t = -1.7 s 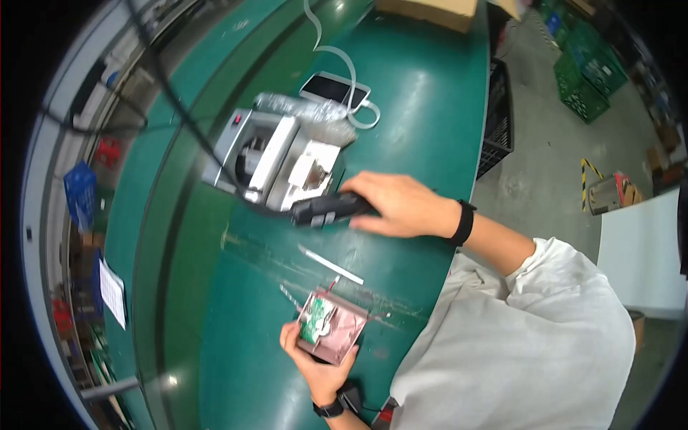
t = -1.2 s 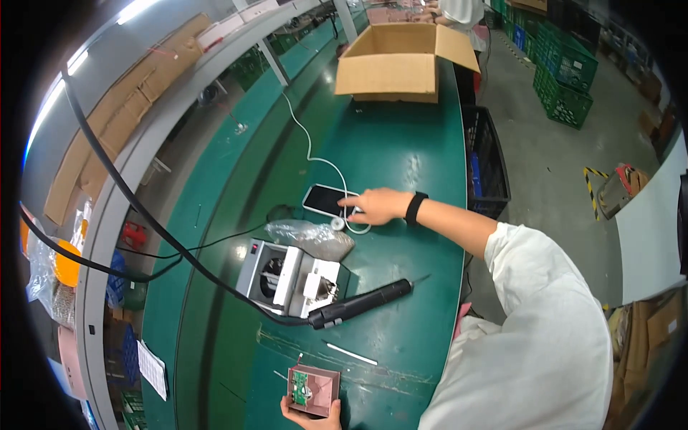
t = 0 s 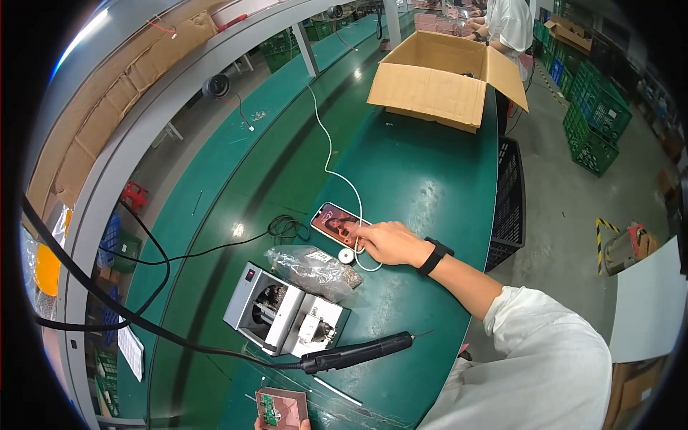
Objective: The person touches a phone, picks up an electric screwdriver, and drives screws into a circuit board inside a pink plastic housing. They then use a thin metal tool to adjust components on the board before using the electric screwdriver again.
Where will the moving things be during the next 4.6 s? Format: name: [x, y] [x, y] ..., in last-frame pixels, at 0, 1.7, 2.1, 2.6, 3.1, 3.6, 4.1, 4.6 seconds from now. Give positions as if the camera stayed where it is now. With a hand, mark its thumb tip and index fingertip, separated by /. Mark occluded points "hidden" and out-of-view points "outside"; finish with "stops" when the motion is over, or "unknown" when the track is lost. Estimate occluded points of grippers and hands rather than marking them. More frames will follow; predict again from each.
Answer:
black electric screwdriver: [358, 353] [353, 333] [374, 295] [345, 286] [331, 332] [297, 401] [274, 386] [268, 386]
pink housing with circuit board: [282, 410] [217, 346] stops
pink housing with circuit board: hidden outside outside outside outside [302, 427] [310, 426] [310, 427]
left hand: [306, 418]/[259, 416] [321, 352]/[318, 353] [264, 422]/[251, 406] outside outside [305, 406]/[292, 400] [309, 397]/[303, 391] [307, 398]/[302, 392]
right hand: [364, 241]/[349, 230] [375, 346]/[370, 324] [380, 303]/[381, 285] [314, 336]/[323, 312] [316, 373]/[324, 350] outside/[294, 412] [275, 418]/[277, 400] [272, 417]/[273, 400]

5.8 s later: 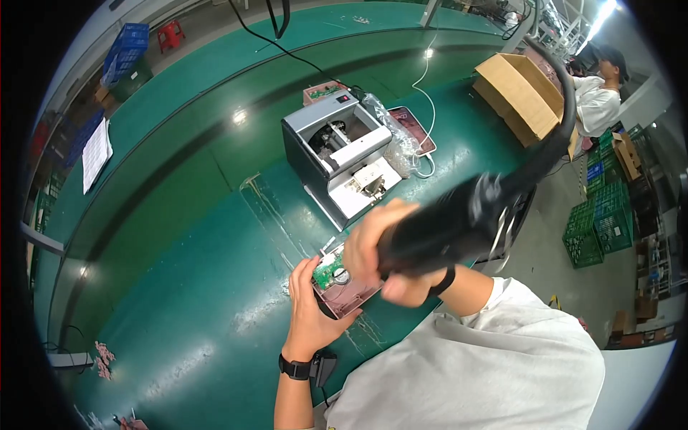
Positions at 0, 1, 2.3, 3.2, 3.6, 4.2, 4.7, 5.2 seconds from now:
black electric screwdriver: [435, 232] [368, 242] [347, 238] [386, 206] [395, 218] stops
pink housing with circuit board: [343, 282] [336, 298] [339, 298] [342, 285] [293, 297] [283, 301] [314, 294] [307, 310]
thin silver metal tool: [321, 209] [321, 209] [321, 209] [321, 209] [321, 209] [295, 234] [320, 251] [349, 269]
left hand: [354, 310]/[317, 259] [354, 308]/[325, 259] [357, 313]/[310, 263] [350, 316]/[315, 265] [303, 329]/[260, 285] [295, 327]/[257, 302] [316, 335]/[278, 297] [322, 337]/[287, 301]
right hand: [375, 292]/[374, 258] [318, 300]/[329, 277] [299, 290]/[304, 270] [381, 227]/[395, 203] [342, 269]/[339, 255] [322, 252]/[326, 245] [318, 268]/[323, 259] [334, 272]/[334, 269]

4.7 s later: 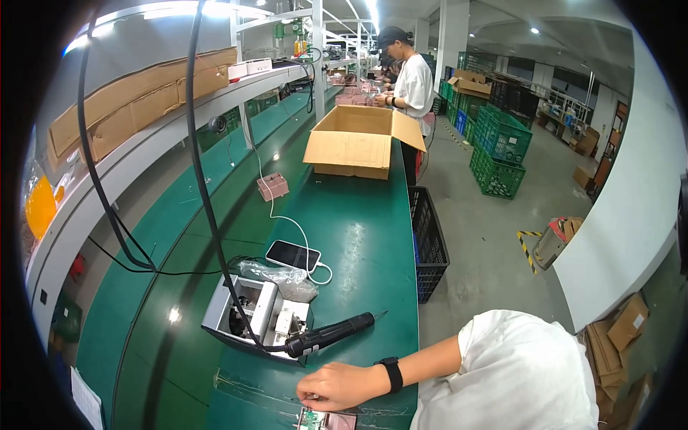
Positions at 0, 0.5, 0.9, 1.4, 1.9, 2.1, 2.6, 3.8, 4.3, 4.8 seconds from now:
pink housing with circuit board: [326, 421] outside outside outside stops
thin silver metal tool: [303, 392] [331, 389] [341, 415] [335, 425] [336, 427] [335, 425] [337, 425] [340, 417] [337, 420] [338, 422]
right hand: [309, 405]/[307, 396] [325, 398]/[323, 395] [331, 423]/[323, 423] outside outside/[329, 424] stops

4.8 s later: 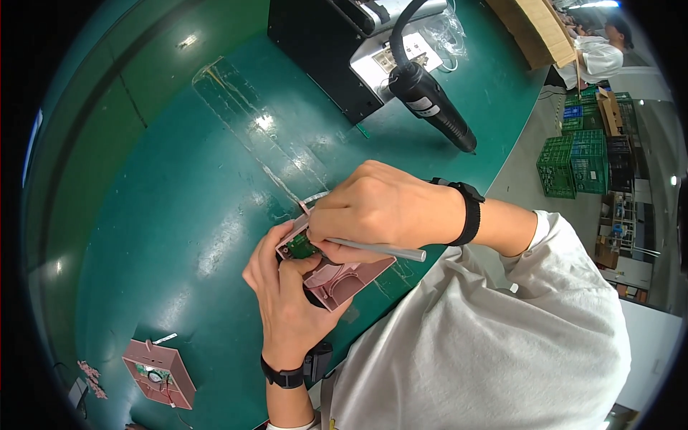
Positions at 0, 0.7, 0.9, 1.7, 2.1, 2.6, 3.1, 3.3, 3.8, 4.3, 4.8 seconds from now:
thin silver metal tool: [369, 247] [370, 252] [373, 246] [375, 253] [368, 254] [376, 265] [371, 270] [369, 260] [372, 256] [375, 264] [377, 264]
right hand: [324, 242]/[330, 231] [324, 241]/[338, 229] [327, 237]/[340, 226] [326, 248]/[331, 244] [322, 249]/[329, 240] [323, 253]/[327, 242] [325, 256]/[331, 243] [324, 246]/[331, 236] stops

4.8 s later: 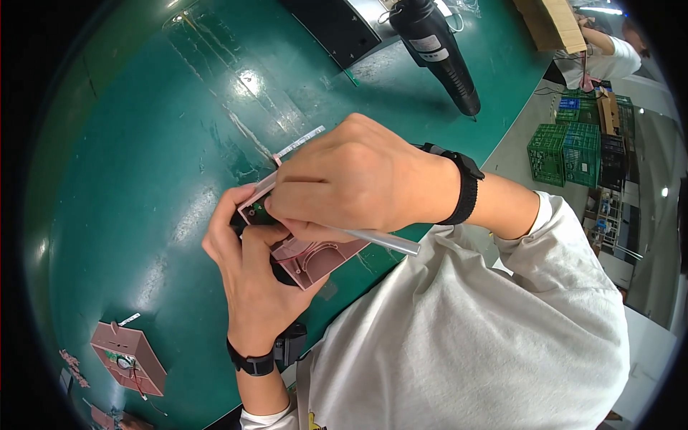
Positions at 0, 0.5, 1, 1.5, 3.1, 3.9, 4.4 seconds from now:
thin silver metal tool: [360, 233] [352, 231] [347, 223] [352, 228] [376, 197] [360, 230] [367, 241]
right hand: [293, 209]/[305, 201] [288, 211]/[297, 201] [303, 208]/[297, 207] [305, 207]/[299, 205] [305, 195]/[309, 188] [299, 205]/[305, 203] [301, 208]/[306, 201]

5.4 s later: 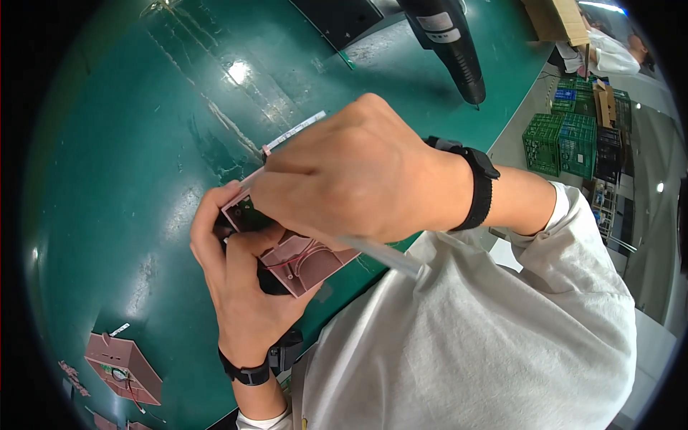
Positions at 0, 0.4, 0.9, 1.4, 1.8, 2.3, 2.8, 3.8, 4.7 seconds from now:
pink housing with circuit board: [292, 233] [293, 225] [296, 219] [297, 221] [299, 228] [302, 229] stops
thin silver metal tool: [363, 246] [375, 227] [399, 209] [368, 221] [369, 218] [361, 222] [377, 225] [373, 242] [380, 238]
right hand: [295, 218]/[292, 197] [297, 208]/[313, 190] [314, 195]/[316, 188] [303, 200]/[304, 196] [303, 200]/[307, 197] [300, 206]/[295, 204] [311, 220]/[312, 215] [308, 216]/[300, 203] [312, 217]/[304, 202]

